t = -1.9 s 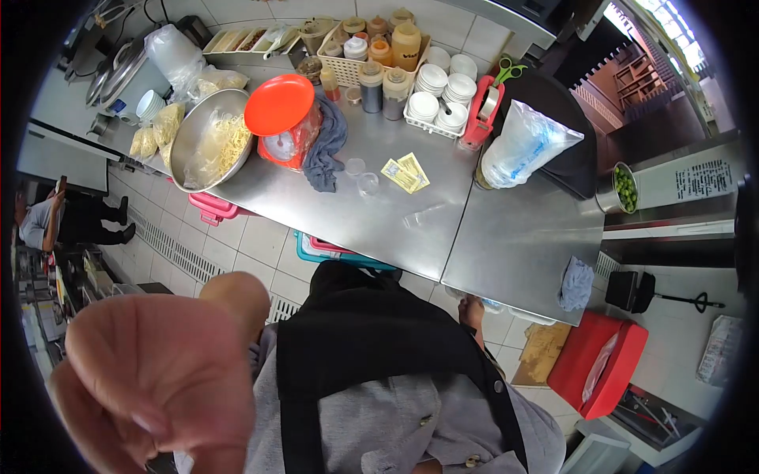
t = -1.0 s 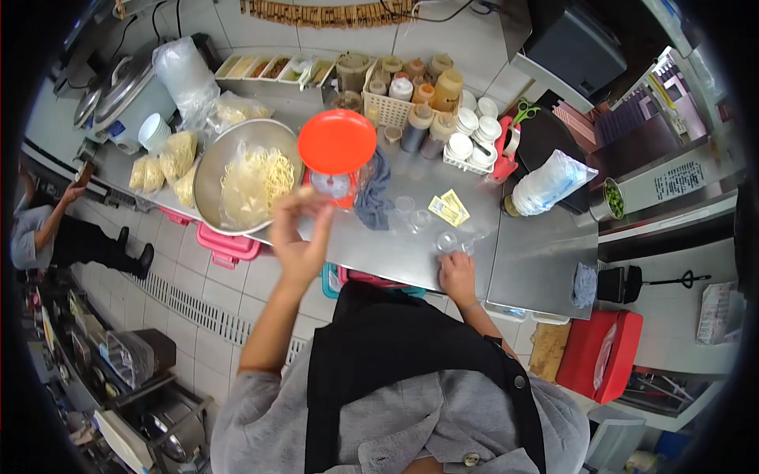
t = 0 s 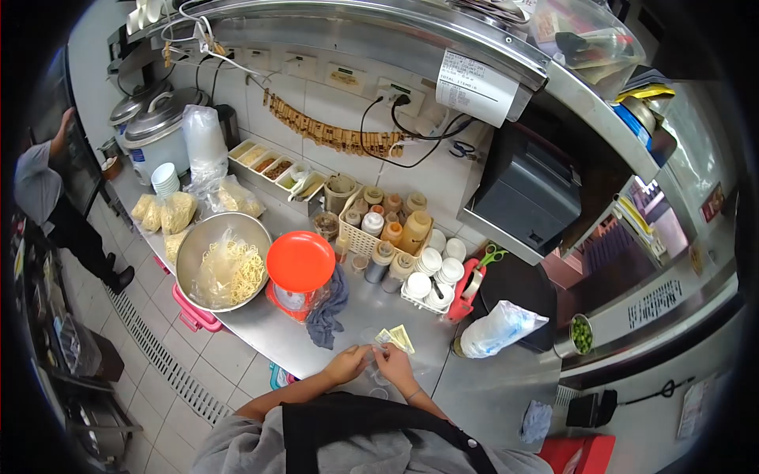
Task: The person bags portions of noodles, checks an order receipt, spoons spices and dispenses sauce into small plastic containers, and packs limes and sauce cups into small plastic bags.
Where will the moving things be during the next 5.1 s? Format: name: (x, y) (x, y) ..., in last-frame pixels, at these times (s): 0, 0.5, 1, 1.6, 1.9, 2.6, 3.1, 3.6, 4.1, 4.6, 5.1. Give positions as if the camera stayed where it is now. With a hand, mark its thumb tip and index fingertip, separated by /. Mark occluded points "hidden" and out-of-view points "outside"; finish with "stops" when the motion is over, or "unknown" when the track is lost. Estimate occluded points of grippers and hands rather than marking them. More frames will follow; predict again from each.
clear plastic portion cup with hinged lid: (369, 353) (330, 312) (282, 213) (296, 178) (304, 176) (321, 181) (318, 177) (322, 174) (319, 172) (320, 175) (320, 179)
metal spice spoon: hidden hidden hidden hidden hidden (343, 193) (349, 192) (332, 166) (319, 160) (320, 157) (323, 165)
left hand: (366, 361)/(372, 342) (334, 323)/(328, 293) (288, 222)/(281, 192) (302, 180)/(290, 160) (309, 167)/(302, 163) (326, 169)/(316, 172) (323, 179)/(311, 159) (330, 177)/(315, 154) (327, 170)/(313, 154) (326, 174)/(313, 157) (324, 181)/(316, 163)
right hand: (376, 348)/(383, 344) (339, 310)/(338, 312) (323, 214)/(320, 221) (348, 185)/(350, 187) (344, 175)/(344, 178) (347, 187)/(355, 190) (364, 187)/(372, 192) (348, 162)/(355, 167) (330, 168)/(332, 168) (333, 165)/(336, 164) (342, 166)/(344, 167)

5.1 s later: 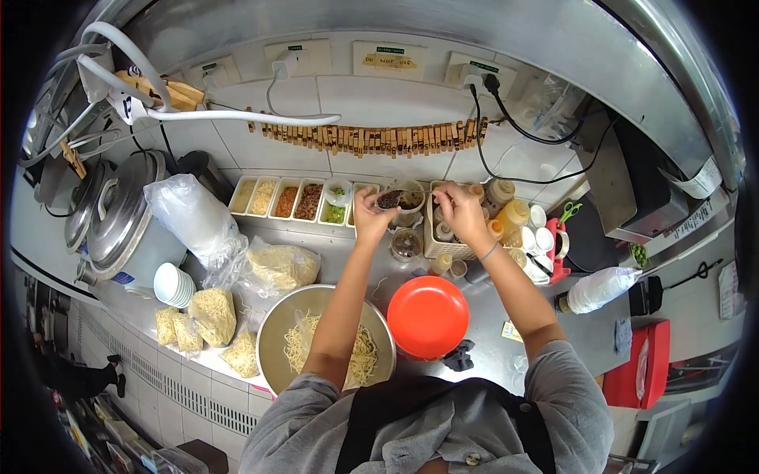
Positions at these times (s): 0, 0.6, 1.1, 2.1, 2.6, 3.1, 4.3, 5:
clear plastic portion cup with hinged lid: (387, 201) (387, 204) (378, 204) (370, 204) (385, 200) (388, 196) (389, 200) (377, 198)
metal spice spoon: (408, 196) (413, 195) (416, 179) (417, 191) (401, 198) (410, 186) (412, 199) (423, 187)
right hand: (439, 190)/(440, 189) (447, 189)/(446, 191) (447, 178)/(447, 179) (438, 175)/(442, 186) (418, 197)/(425, 196) (435, 184)/(437, 187) (433, 190)/(437, 195) (446, 188)/(446, 197)

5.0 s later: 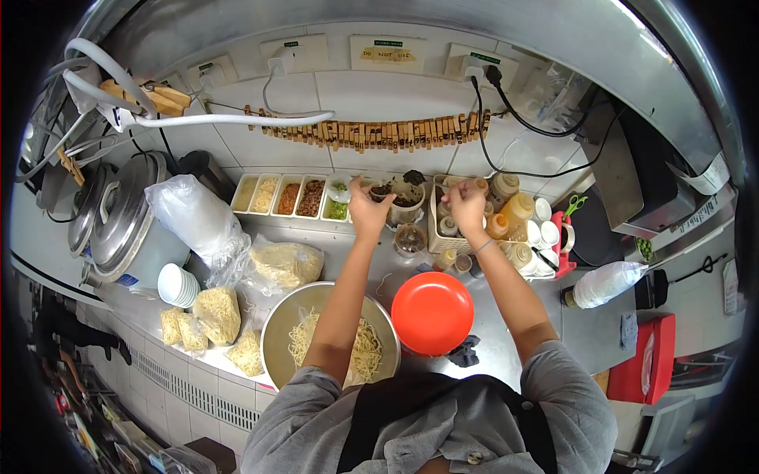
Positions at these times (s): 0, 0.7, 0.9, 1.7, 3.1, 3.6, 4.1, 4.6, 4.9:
clear plastic portion cup with hinged lid: (379, 193) (386, 192) (394, 192) (380, 270) (497, 351) stops
blue-grey cleaning cloth: (465, 351) (465, 351) (465, 351) (465, 351) (466, 349) (465, 332) (463, 338) (460, 337) (467, 342)
left hand: (395, 193)/(361, 174) (400, 193)/(368, 175) (407, 193)/(376, 174) (406, 284)/(363, 259) (461, 365)/(468, 343) (476, 352)/(486, 327) (461, 352)/(469, 330) (466, 345)/(468, 336) (473, 361)/(470, 346)
right hand: (450, 183)/(449, 192) (445, 197)/(450, 198) (439, 198)/(444, 199) (427, 203)/(439, 192) (466, 342)/(469, 338) (469, 338)/(464, 336) (471, 363)/(470, 358) (530, 348)/(528, 351) (584, 324)/(594, 313)

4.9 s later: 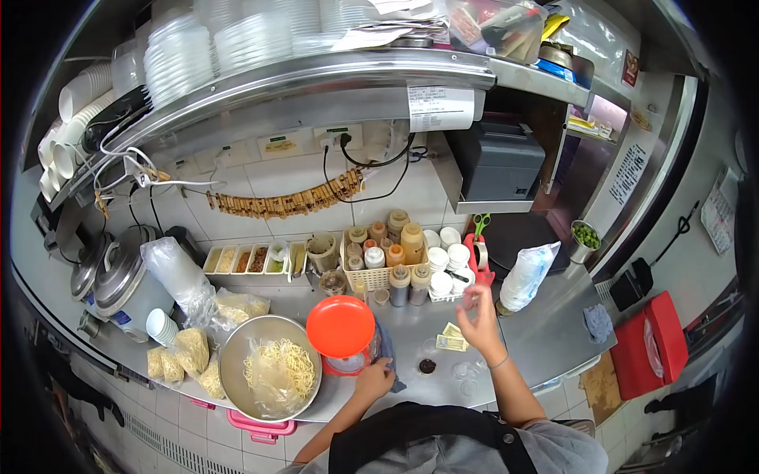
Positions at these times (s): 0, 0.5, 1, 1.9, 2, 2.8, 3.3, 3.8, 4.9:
large squeeze bottle of yellow-orange sauce: (412, 243) (412, 243) (412, 243) (412, 243) (412, 243) (407, 235) (458, 276) (563, 345) (545, 352)
left hand: (390, 369)/(387, 358) (369, 381)/(365, 370) (376, 373)/(376, 362) (266, 273)/(264, 267) (271, 251)/(267, 243) (278, 246)/(271, 232) (271, 243)/(254, 235) (378, 300)/(359, 281) (461, 353)/(470, 342)
right hand: (458, 301)/(465, 289) (463, 356)/(462, 354) (456, 340)/(451, 335) (441, 313)/(439, 310) (424, 283)/(427, 277) (395, 236)/(418, 217) (454, 269)/(501, 254) (597, 334)/(627, 334) (540, 347)/(571, 334)

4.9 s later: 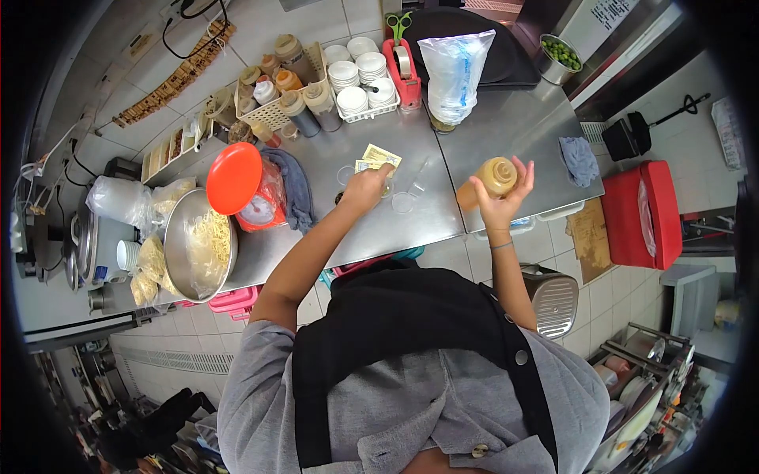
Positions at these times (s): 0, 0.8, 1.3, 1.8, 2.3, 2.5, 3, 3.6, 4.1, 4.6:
clear plastic portion cup with hinged lid: (385, 188) (388, 199) (371, 225) (368, 229) (370, 225) (371, 223) (371, 220) (368, 221) stops
large squeeze bottle of yellow-orange sauce: (486, 184) (445, 232) (429, 240) (426, 234) (427, 232) (431, 231) (435, 236) (436, 210) (473, 173) (472, 173)
left hand: (379, 181)/(390, 167) (389, 209)/(383, 174) (374, 232)/(365, 199) (372, 236)/(359, 203) (375, 231)/(362, 200) (377, 231)/(362, 198) (378, 227)/(361, 195) (376, 228)/(358, 198) (372, 233)/(353, 207) (372, 232)/(351, 206)
right hand: (475, 175)/(522, 161) (433, 242)/(431, 203) (419, 253)/(415, 220) (420, 251)/(418, 219) (423, 246)/(420, 218) (427, 245)/(423, 218) (428, 248)/(426, 220) (424, 224)/(431, 186) (446, 180)/(478, 166) (373, 212)/(375, 213)

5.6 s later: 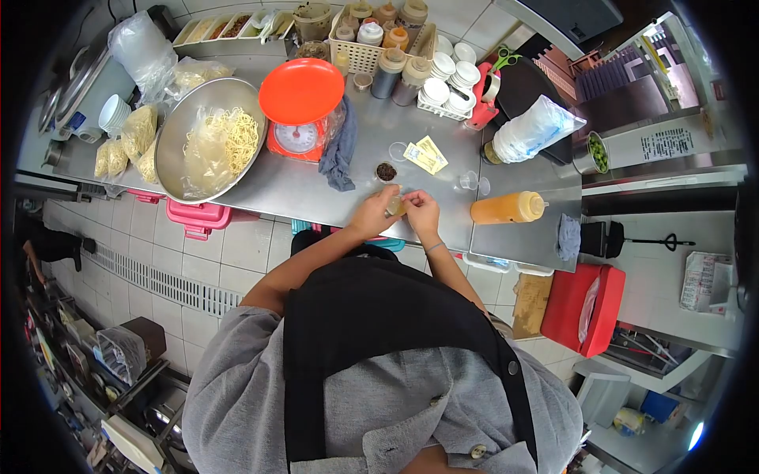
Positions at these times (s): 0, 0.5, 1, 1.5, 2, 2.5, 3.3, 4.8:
clear plastic portion cup with hinged lid: (396, 205) (396, 204) (392, 205) (390, 207) (390, 207) (388, 206) hidden (406, 193)
left hand: (400, 214)/(398, 184) (399, 215)/(398, 184) (399, 215)/(395, 183) (392, 211)/(385, 182) (389, 200)/(374, 183) (389, 204)/(374, 186) (373, 201)/(363, 172) (378, 215)/(377, 187)
right hand: (405, 195)/(406, 196) (407, 192)/(406, 193) (407, 172)/(411, 172) (402, 175)/(404, 172) (399, 176)/(402, 173) (398, 179)/(402, 173) (397, 207)/(399, 191) (341, 18)/(356, 7)

